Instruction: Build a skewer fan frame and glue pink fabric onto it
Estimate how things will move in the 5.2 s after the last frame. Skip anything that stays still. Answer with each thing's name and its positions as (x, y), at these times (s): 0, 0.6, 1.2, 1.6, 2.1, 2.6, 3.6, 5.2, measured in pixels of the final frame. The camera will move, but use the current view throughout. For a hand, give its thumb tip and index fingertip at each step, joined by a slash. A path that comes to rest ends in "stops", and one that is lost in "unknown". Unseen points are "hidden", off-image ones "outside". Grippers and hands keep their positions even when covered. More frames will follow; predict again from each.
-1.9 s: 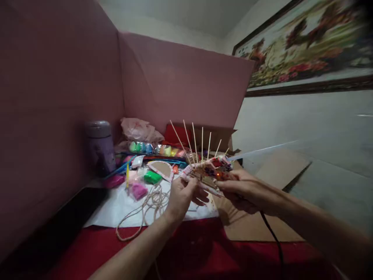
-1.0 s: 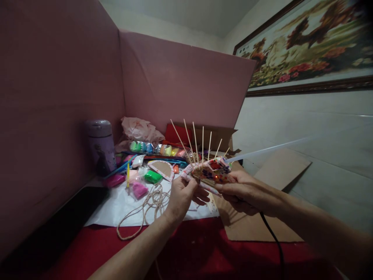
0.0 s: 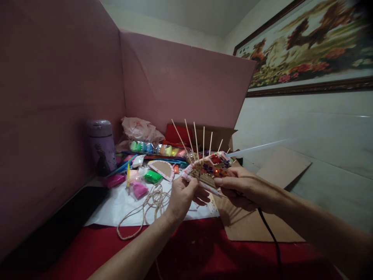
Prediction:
semicircular cardboard fan frame with skewers: (203, 177) (204, 178) (204, 178) (204, 178) (204, 179) (204, 178) (197, 175) (195, 162)
floral patterned hot glue gun: (215, 165) (213, 166) (213, 165) (213, 165) (214, 165) (213, 165) (223, 159) (247, 199)
left hand: (200, 178)/(206, 189) (201, 179)/(207, 189) (201, 178)/(207, 192) (201, 178)/(207, 189) (201, 179)/(206, 189) (201, 179)/(206, 190) (195, 176)/(200, 185) (192, 169)/(197, 172)
right hand: (215, 179)/(232, 189) (213, 180)/(230, 189) (215, 181)/(231, 188) (212, 180)/(230, 189) (215, 179)/(232, 189) (213, 180)/(229, 188) (223, 173)/(239, 186) unknown

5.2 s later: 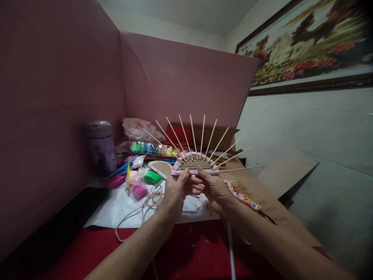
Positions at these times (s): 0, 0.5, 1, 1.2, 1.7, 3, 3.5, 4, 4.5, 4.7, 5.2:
semicircular cardboard fan frame with skewers: (195, 163) (221, 158) (224, 160) (226, 158) (214, 166) (206, 171) stops
wooden skewer: hidden hidden hidden (201, 195) (172, 162) (171, 167) stops
left hand: (191, 170)/(197, 174) (198, 186)/(197, 186) (202, 172)/(199, 172) (202, 173)/(200, 175) (176, 160)/(177, 163) (185, 168)/(182, 171) stops

